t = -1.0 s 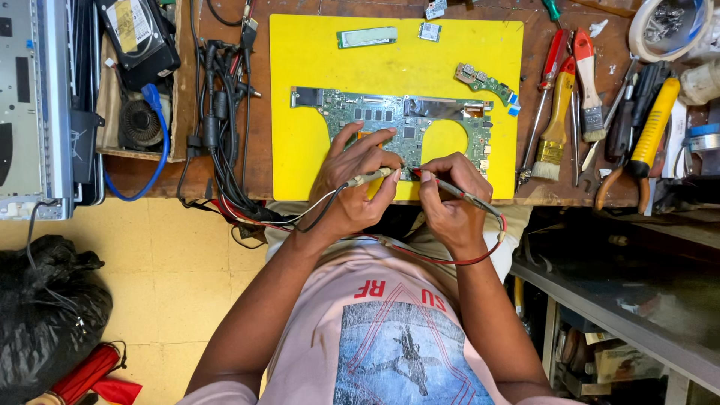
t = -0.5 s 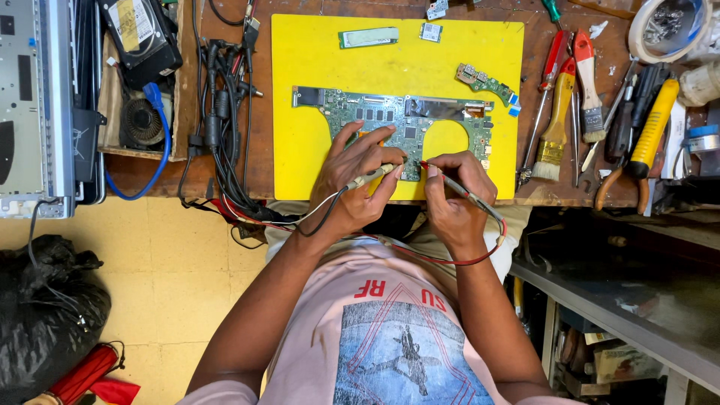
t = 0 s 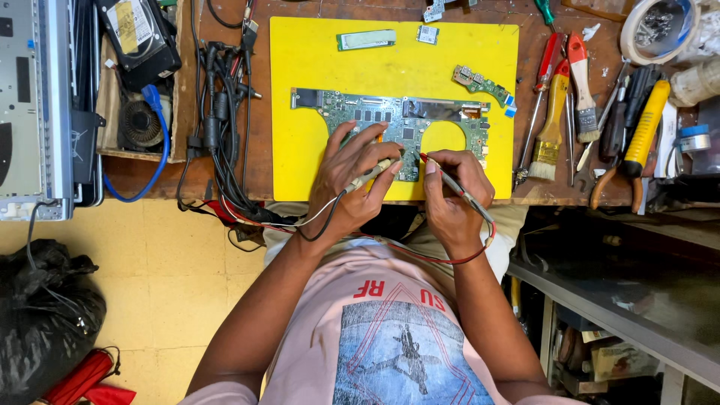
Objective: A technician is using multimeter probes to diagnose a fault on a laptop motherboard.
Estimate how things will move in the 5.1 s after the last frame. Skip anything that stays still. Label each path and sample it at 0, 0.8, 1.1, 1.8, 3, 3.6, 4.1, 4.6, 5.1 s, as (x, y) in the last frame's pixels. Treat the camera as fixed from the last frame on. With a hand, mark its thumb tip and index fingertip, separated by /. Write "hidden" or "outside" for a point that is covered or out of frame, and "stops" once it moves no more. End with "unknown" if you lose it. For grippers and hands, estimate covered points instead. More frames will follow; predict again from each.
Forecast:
black-tipped multimeter probe: (371, 173) (299, 142) (252, 136) (278, 152) (305, 150) (311, 150) stops
red-tipped multimeter probe: (457, 188) (492, 184) (475, 170) (443, 171) (397, 95) stops
left hand: (401, 162)/(398, 159) (334, 132)/(335, 125) (281, 119)/(283, 115) (308, 132)/(304, 127) (331, 135)/(327, 132) (332, 132)/(330, 134) (332, 131)/(330, 132) (337, 130)/(337, 129) (338, 131)/(338, 132)
right hand: (434, 161)/(432, 157) (464, 157)/(461, 146) (452, 142)/(450, 133) (425, 140)/(425, 136) (361, 107)/(361, 106) (359, 114)/(361, 114) stops

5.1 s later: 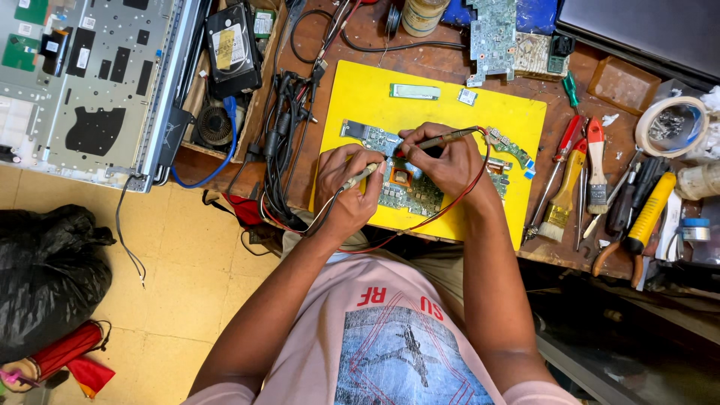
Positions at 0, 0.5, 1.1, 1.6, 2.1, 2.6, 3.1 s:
black-tipped multimeter probe: (359, 177) (353, 169) (357, 159) (358, 162) (359, 164) (343, 193) (398, 204)
red-tipped multimeter probe: (435, 141) (436, 137) (432, 134) (429, 134) (429, 134) (413, 233) (430, 246)
left hand: (381, 163)/(381, 164) (374, 157)/(378, 153) (376, 150)/(377, 140) (375, 151)/(376, 142) (375, 153)/(376, 143) (373, 174)/(383, 154) (416, 230)/(426, 205)
right hand: (403, 152)/(405, 152) (405, 142)/(404, 142) (398, 135)/(401, 137) (399, 134)/(401, 138) (399, 136)/(401, 139) (396, 195)/(390, 162) (418, 206)/(424, 193)

